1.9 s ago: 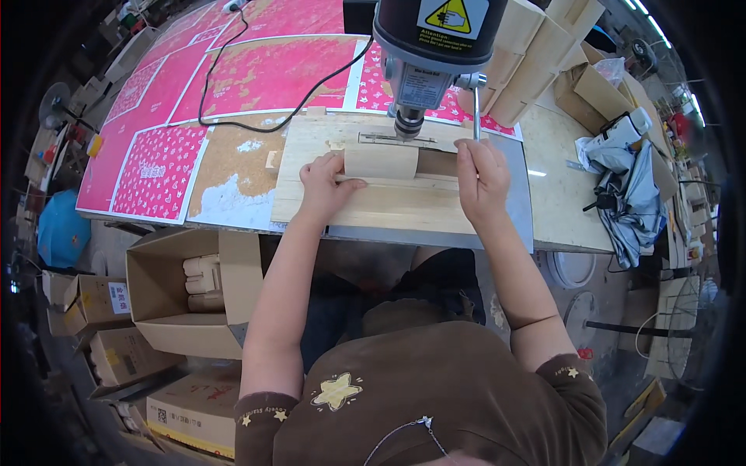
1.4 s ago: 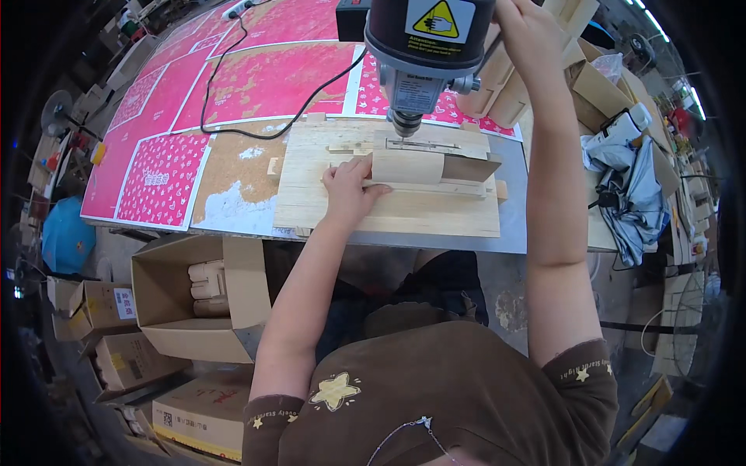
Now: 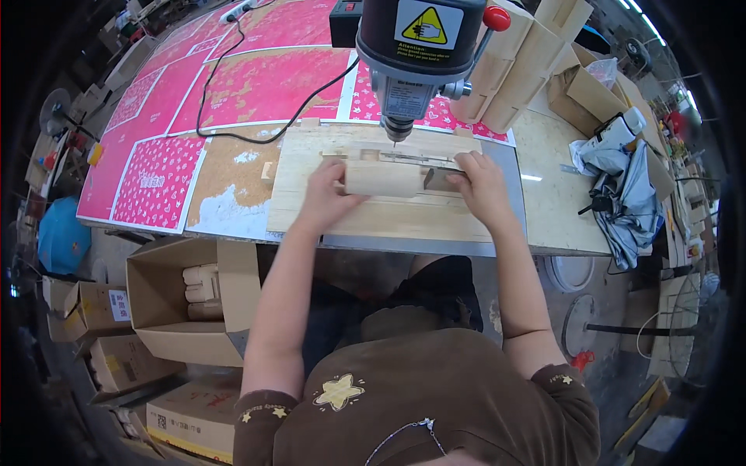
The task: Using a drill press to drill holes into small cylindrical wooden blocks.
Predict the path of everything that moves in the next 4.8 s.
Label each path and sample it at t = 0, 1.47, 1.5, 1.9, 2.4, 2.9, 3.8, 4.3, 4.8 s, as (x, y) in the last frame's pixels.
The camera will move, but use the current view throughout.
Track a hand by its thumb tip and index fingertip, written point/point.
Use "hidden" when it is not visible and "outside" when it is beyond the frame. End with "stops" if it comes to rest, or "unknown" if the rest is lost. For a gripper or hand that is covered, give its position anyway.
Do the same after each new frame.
cylindrical wooden block: (382, 175) (381, 166) (381, 167) (381, 167) (379, 168) (380, 169) (409, 163) (415, 157) (371, 172)
wooden sliding jig with metal plate: (436, 182) (427, 176) (428, 177) (435, 178) (433, 178) (436, 179) (451, 179) (464, 176) (430, 179)
drill press feed lever with red knob: (487, 37) (487, 37) (487, 37) (494, 32) (451, 119) (461, 89) (448, 129) (515, 24) (489, 31)
left hand: (370, 193)/(359, 173) (361, 197)/(351, 168) (361, 197)/(351, 170) (360, 197)/(352, 162) (357, 198)/(350, 165) (359, 199)/(350, 166) (390, 195)/(377, 159) (402, 190)/(389, 157) (354, 196)/(339, 184)
right hand: (452, 176)/(459, 164) (431, 168)/(435, 147) (431, 167)/(435, 146) (492, 1)/(483, 2) (473, 147)/(470, 149) (501, 72)/(504, 87) (460, 156)/(455, 150) (510, 10)/(512, 7) (452, 171)/(454, 153)

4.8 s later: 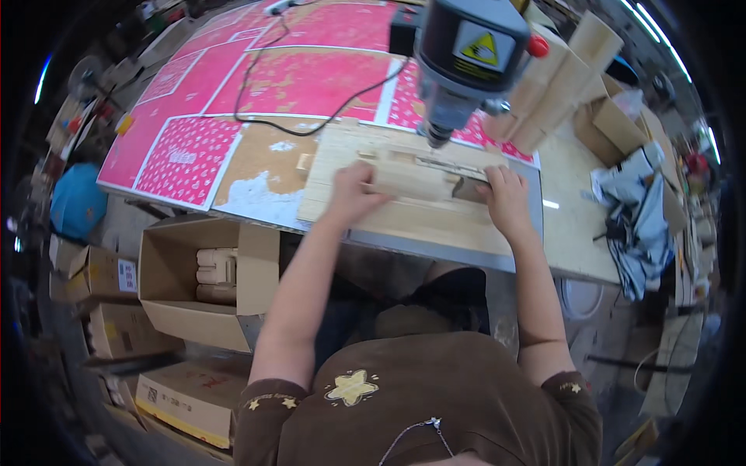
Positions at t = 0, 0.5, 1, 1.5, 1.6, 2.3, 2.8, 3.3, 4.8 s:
cylindrical wooden block: (408, 177) (372, 198) (428, 189) (414, 175) (412, 176) (416, 175) (414, 175) (436, 179) (369, 181)
wooden sliding jig with metal plate: (463, 191) (460, 211) (475, 204) (462, 189) (462, 189) (467, 191) (466, 191) (481, 195) (462, 205)
drill press feed lever with red knob: (532, 54) (532, 54) (532, 54) (532, 54) (532, 54) (513, 137) (526, 122) (524, 116) (543, 63)
left hand: (389, 197)/(376, 184) (355, 169)/(353, 190) (413, 211)/(395, 178) (394, 200)/(387, 168) (392, 201)/(384, 169) (393, 199)/(389, 167) (393, 200)/(386, 168) (412, 202)/(404, 170) (348, 200)/(343, 186)
right hand: (483, 187)/(487, 170) (481, 206)/(483, 188) (483, 200)/(488, 179) (475, 175)/(483, 155) (509, 140)/(529, 117) (512, 155)/(510, 163) (539, 112)/(537, 123) (541, 96)/(543, 115) (490, 201)/(497, 185)

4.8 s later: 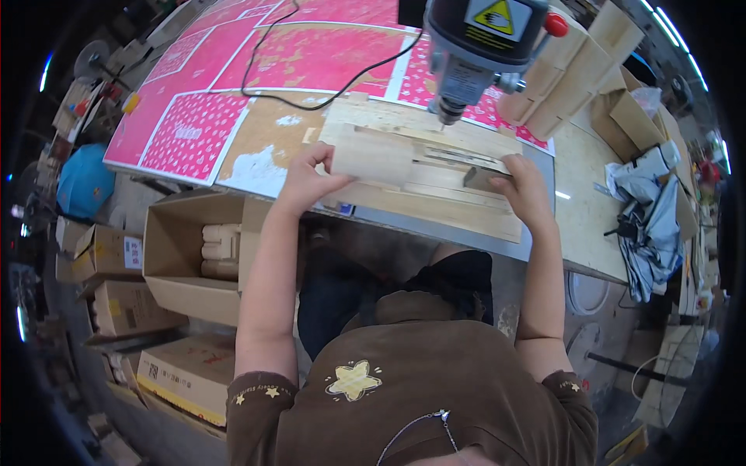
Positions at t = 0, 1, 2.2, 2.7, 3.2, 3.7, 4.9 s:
cylindrical wooden block: (372, 157) (243, 202) (205, 257) stops
cylindrical wooden block: (562, 44) (562, 44) (562, 44) (568, 22) (587, 46) (639, 153) (386, 186)
wooden sliding jig with metal plate: (466, 183) (447, 196) (460, 194) stops
left hand: (347, 175)/(342, 161) (216, 228)/(223, 226) (303, 208)/(307, 221) (299, 222)/(306, 233) (327, 216)/(335, 229) (406, 228)/(394, 181) (369, 161)/(352, 150)
right hand: (496, 181)/(504, 164) (489, 188)/(496, 166) (630, 93)/(648, 97) (515, 8)/(540, 0) outside (598, 166)/(644, 103) (473, 190)/(485, 169)

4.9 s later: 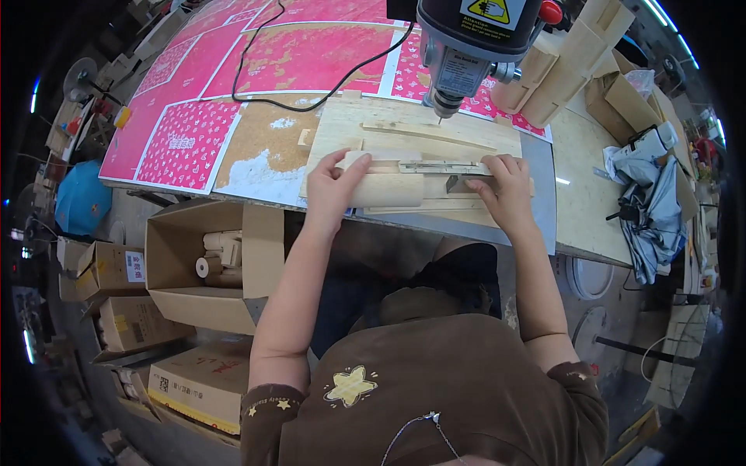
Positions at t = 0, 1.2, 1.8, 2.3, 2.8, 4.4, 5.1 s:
cylindrical wooden block: (386, 184) (419, 149) (423, 149) (420, 150) (450, 150) (454, 134) (344, 190)
wooden sliding jig with metal plate: (455, 190) (470, 163) (474, 164) (472, 164) (500, 166) (503, 155) (446, 200)
drill press feed lever with red knob: (543, 22) (543, 22) (526, 88) (521, 102) (556, 47) hidden (552, 22)
left hand: (367, 159)/(349, 149) (394, 174)/(386, 143) (397, 173)/(390, 143) (395, 175)/(389, 144) (420, 174)/(410, 142) (438, 164)/(423, 143) (321, 170)/(319, 187)
right hand: (473, 182)/(485, 161) (548, 62)/(555, 46) (549, 101)/(542, 108) (525, 126)/(522, 129) (551, 10)/(551, 22) (524, 120)/(525, 105) (487, 194)/(490, 174)

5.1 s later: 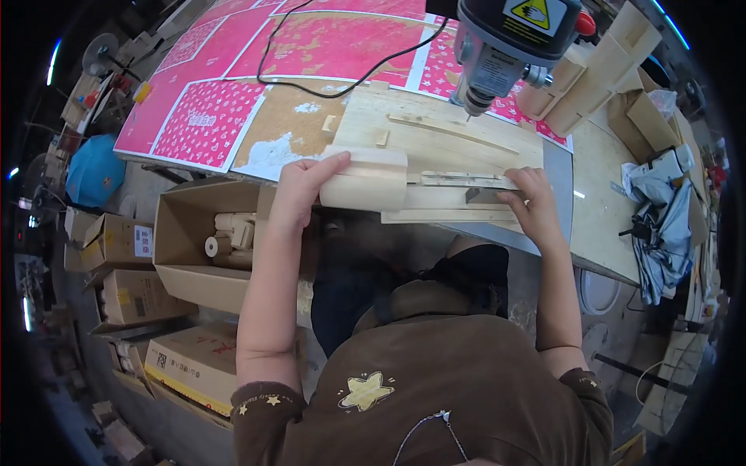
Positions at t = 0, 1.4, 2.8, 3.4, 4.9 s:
cylindrical wooden block: (364, 179) (438, 142) (466, 149) (474, 142) (364, 153)
wooden sliding jig with metal plate: (464, 198) (491, 163) (515, 171) (519, 172) (478, 176)
drill press feed lever with red knob: (579, 33) (579, 33) (573, 43) (550, 111) (578, 31)
left hand: (344, 157)/(340, 174) (416, 169)/(411, 135) (439, 171)/(433, 135) (452, 172)/(444, 140) (348, 168)/(341, 157)
right hand: (506, 195)/(510, 176) (567, 82)/(583, 67) (581, 6)/(576, 13) (554, 140)/(544, 133) (507, 174)/(518, 162)

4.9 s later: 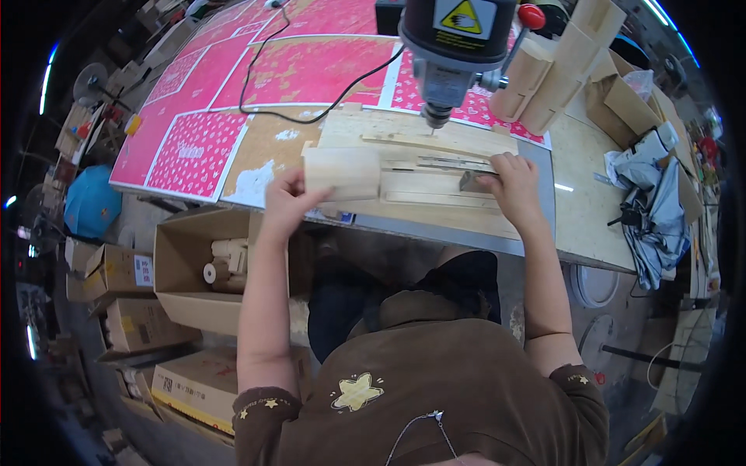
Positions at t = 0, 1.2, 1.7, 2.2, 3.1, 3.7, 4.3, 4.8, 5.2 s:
cylindrical wooden block: (342, 172) (418, 156) (416, 154) (421, 149) (430, 150) (445, 156) (451, 145) (457, 147) (392, 165)
wooden sliding jig with metal plate: (455, 184) (465, 167) (466, 170) (471, 166) (479, 166) (491, 170) (497, 168) (504, 172) (459, 180)
drill press feed lever with red knob: (522, 33) (522, 33) (522, 33) (504, 76) (534, 43) (492, 100) (520, 96) (543, 80) (527, 25)
left hand: (327, 188)/(321, 178) (403, 191)/(384, 149) (397, 184)/(383, 148) (398, 182)/(387, 154) (412, 180)/(398, 147) (424, 183)/(414, 151) (432, 179)/(423, 140) (443, 174)/(428, 150) (374, 186)/(363, 170)
right hand: (482, 179)/(492, 166) (470, 163)/(474, 137) (536, 80)/(553, 64) (543, 58)/(537, 63) (553, 25)/(544, 20) (525, 120)/(514, 125) (551, 98)/(546, 96) (561, 74)/(555, 72) (482, 176)/(494, 163)

